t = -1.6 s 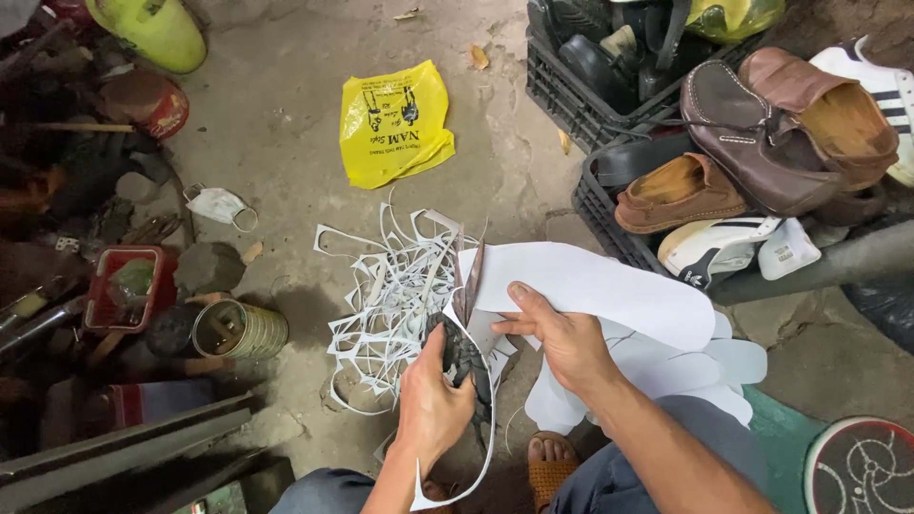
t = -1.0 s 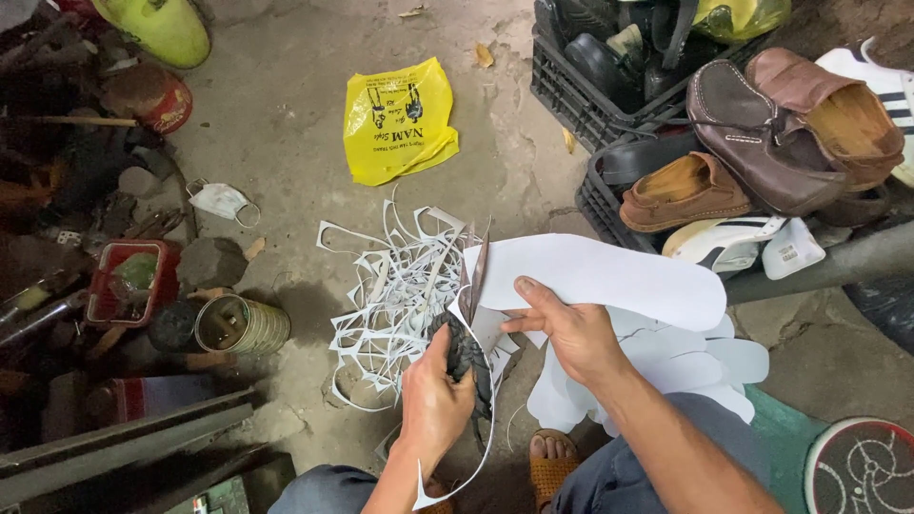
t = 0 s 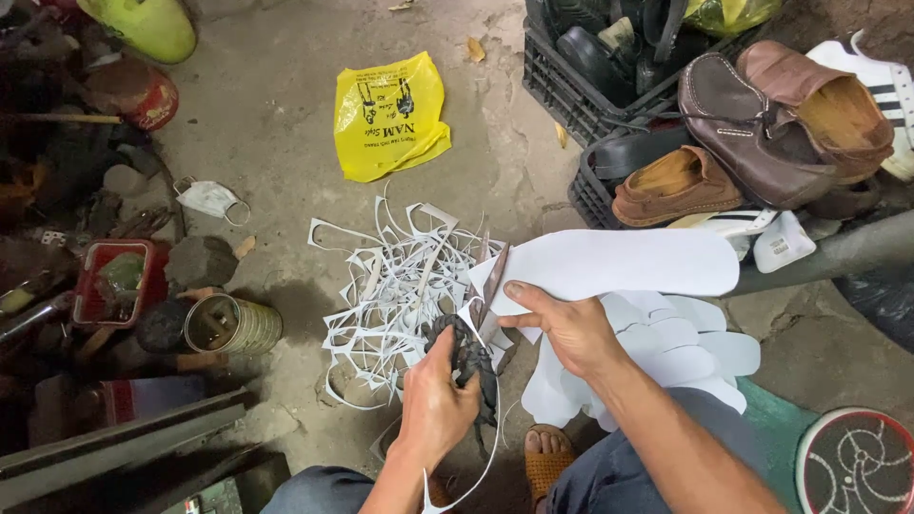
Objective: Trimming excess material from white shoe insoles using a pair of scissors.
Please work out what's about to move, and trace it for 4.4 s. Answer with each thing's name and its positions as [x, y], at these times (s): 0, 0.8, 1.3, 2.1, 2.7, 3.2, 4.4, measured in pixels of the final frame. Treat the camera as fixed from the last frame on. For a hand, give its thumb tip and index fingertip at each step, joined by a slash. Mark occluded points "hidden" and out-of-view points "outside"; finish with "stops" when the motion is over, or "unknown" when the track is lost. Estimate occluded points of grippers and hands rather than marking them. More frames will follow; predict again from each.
white shoe insole: [614, 267] [623, 245] [621, 243] [591, 241] [578, 253] [575, 253] [549, 277]
left hand: [470, 379]/[456, 333] [475, 384]/[465, 341] [471, 385]/[465, 339] [468, 386]/[465, 343] [470, 390]/[467, 352] [466, 393]/[470, 356] [466, 391]/[464, 345]
right hand: [517, 292]/[511, 276] [533, 292]/[525, 271] [536, 293]/[529, 272] [542, 285]/[526, 281] [550, 276]/[535, 279] [550, 278]/[534, 277] [527, 303]/[515, 309]

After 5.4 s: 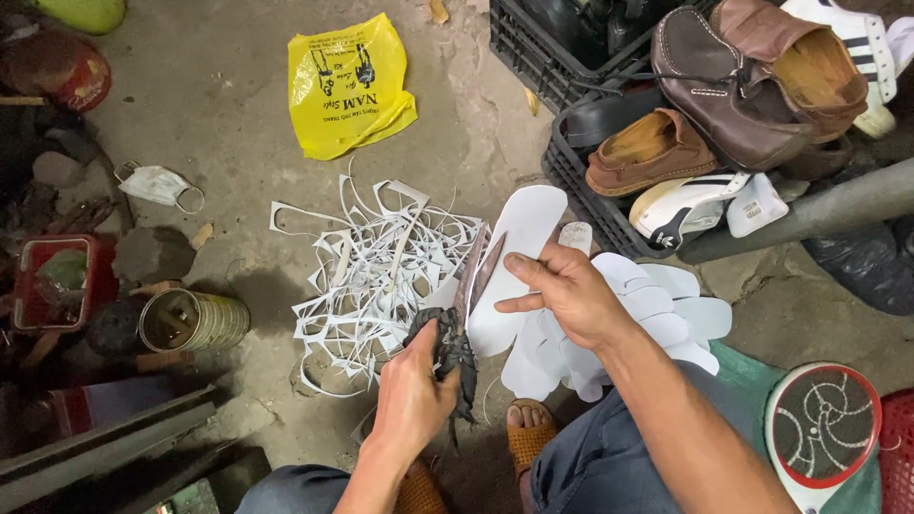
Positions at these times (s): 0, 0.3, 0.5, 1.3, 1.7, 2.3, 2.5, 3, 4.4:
large scissors with black wrapped handles: [458, 313] [460, 312] [457, 310] [361, 286] [349, 296] [414, 306] [422, 309] [460, 315] [441, 318]
white shoe insole: [514, 264] [516, 263] [524, 255] [479, 274] [477, 358] [481, 270] [491, 282] [509, 289] [526, 344]
left hand: [447, 374]/[443, 328] [446, 377]/[446, 330] [446, 368]/[451, 332] [398, 326]/[382, 299] [391, 318]/[374, 297] [440, 343]/[428, 325] [437, 350]/[436, 330] [466, 365]/[464, 340] [432, 375]/[417, 321]
right hand: [514, 265]/[500, 266] [516, 263]/[503, 264] [527, 248]/[513, 243] [548, 223]/[557, 189] [468, 312]/[458, 300] [518, 252]/[516, 250] [536, 239]/[527, 240] [546, 240]/[534, 226] [502, 288]/[500, 272]

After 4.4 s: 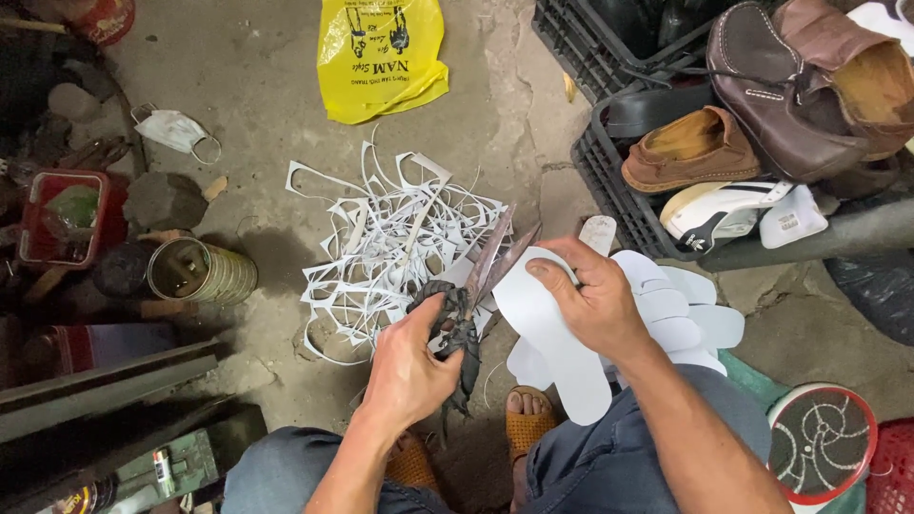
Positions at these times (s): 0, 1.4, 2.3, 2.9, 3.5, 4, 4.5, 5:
large scissors with black wrapped handles: [466, 297] [467, 300] [328, 264] [327, 301] [228, 429] outside [306, 468] [418, 386]
white shoe insole: [554, 331] [556, 332] [460, 295] [534, 179] [677, 262] [665, 336] stops
left hand: [452, 354]/[441, 297] [448, 356]/[443, 301] [380, 281]/[364, 268] [374, 329]/[359, 304] [232, 402]/[233, 395] outside [321, 507]/[325, 476] [424, 413]/[428, 404]
right hand: [535, 272]/[534, 256] [536, 272]/[536, 255] [498, 319]/[488, 297] [563, 224]/[564, 211] [712, 315]/[714, 294] [700, 381]/[646, 344] [697, 432]/[649, 413] [553, 306]/[542, 298]

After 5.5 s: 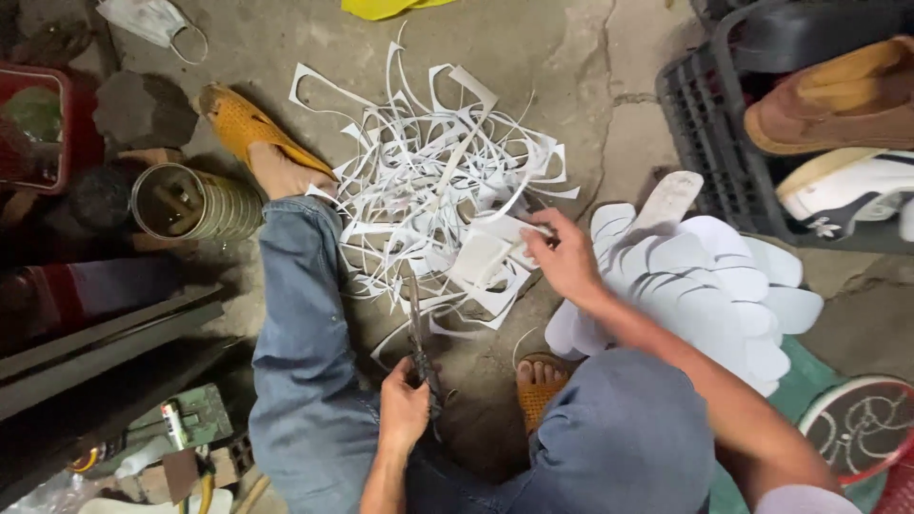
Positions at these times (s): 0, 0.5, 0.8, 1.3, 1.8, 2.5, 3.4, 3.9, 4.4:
large scissors with black wrapped handles: [418, 350] [380, 344] [380, 352] [389, 364] [372, 369] [378, 367] [434, 364] [415, 364] [409, 349]
off-white rectangular sheet of insole material: [488, 248] [561, 277] [634, 329] [582, 309] [571, 314] [583, 295] [711, 244] [680, 254] [571, 290]
left hand: [436, 374]/[435, 367] [417, 374]/[412, 358] [434, 393]/[422, 342] [472, 399]/[444, 357] [455, 417]/[432, 363] [473, 416]/[446, 368] [484, 424]/[475, 387] [473, 431]/[461, 390] [477, 397]/[462, 358]
right hand: [528, 237]/[529, 223] [597, 205]/[594, 193] [695, 242]/[680, 211] [715, 259]/[655, 226] [711, 235]/[656, 256] [628, 257]/[612, 277] [590, 309]/[572, 307] [578, 310]/[559, 313] [561, 363]/[554, 371]

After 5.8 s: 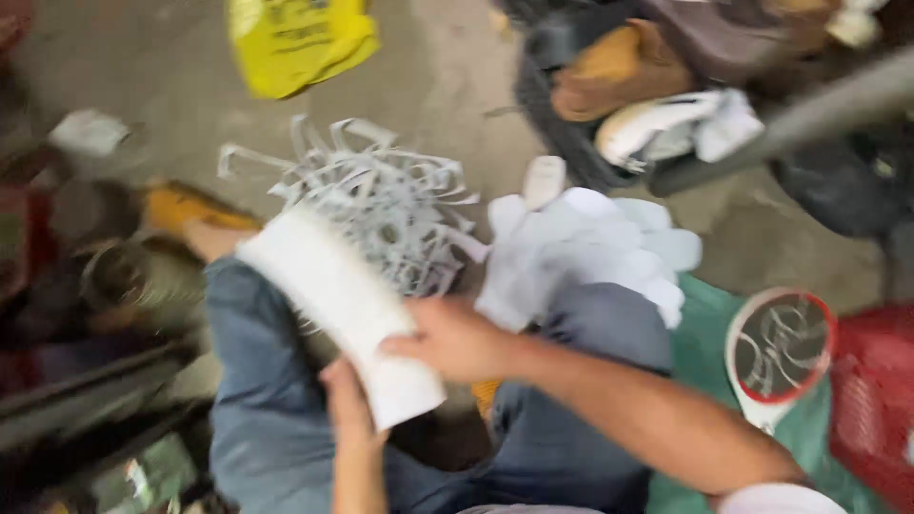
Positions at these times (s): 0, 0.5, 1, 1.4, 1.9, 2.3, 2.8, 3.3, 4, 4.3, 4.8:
white shoe insole: hidden hidden hidden hidden [608, 272] [641, 216] [385, 313] [377, 289] [414, 296] [408, 302] [418, 313]
off-white rectangular sheet of insole material: [343, 314] [323, 326] [306, 337] [344, 340] [374, 331] [369, 322] [383, 320] [389, 297] [404, 310] [404, 309] [416, 317]
right hand: [396, 349]/[398, 341] [615, 240]/[620, 230] [616, 311]/[637, 286] [611, 311]/[641, 290] [610, 314]/[628, 296] [662, 238]/[675, 239] [408, 308]/[427, 297] [403, 314]/[413, 287] [412, 288]/[424, 200] [407, 307]/[417, 209] [428, 278]/[405, 250]

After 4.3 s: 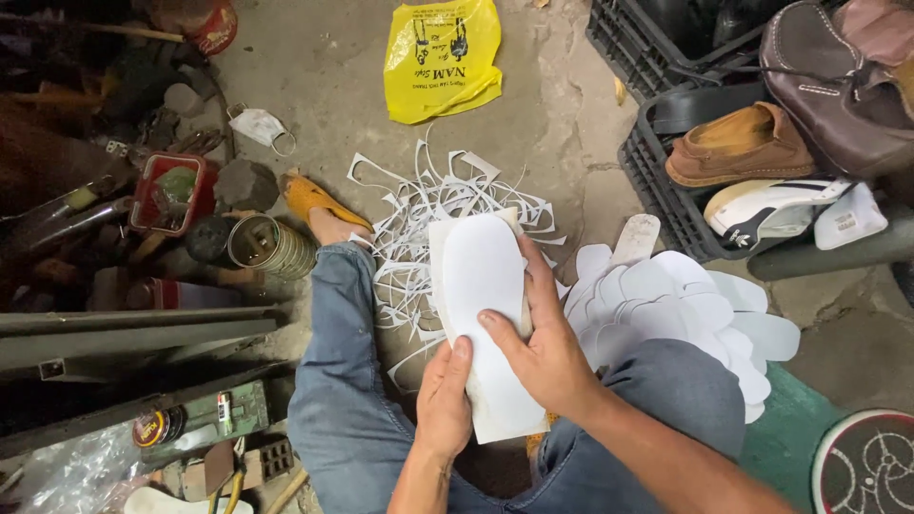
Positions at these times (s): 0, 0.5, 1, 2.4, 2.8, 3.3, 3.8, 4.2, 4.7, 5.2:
white shoe insole: [490, 320] [497, 332] [489, 333] [520, 292] [519, 292] [520, 290] [520, 292] [526, 288] [536, 279] [495, 317]
off-white rectangular sheet of insole material: [484, 326] [494, 335] [490, 335] [525, 293] [525, 292] [526, 290] [526, 292] [532, 289] [540, 279] [499, 318]
left hand: [462, 348]/[487, 332] [489, 360]/[494, 336] [486, 359]/[492, 349] [512, 383]/[471, 318] [515, 381]/[470, 321] [512, 379]/[467, 321] [513, 378]/[465, 324] [507, 385]/[456, 322] [464, 369]/[481, 354] [464, 365]/[472, 349]
right hand: [491, 323]/[520, 239] [516, 301]/[501, 272] [518, 304]/[499, 271] [556, 280]/[555, 225] [559, 279]/[552, 231] [559, 275]/[543, 236] [559, 276]/[545, 233] [574, 265]/[558, 231] [586, 261]/[578, 231] [531, 296]/[514, 270]

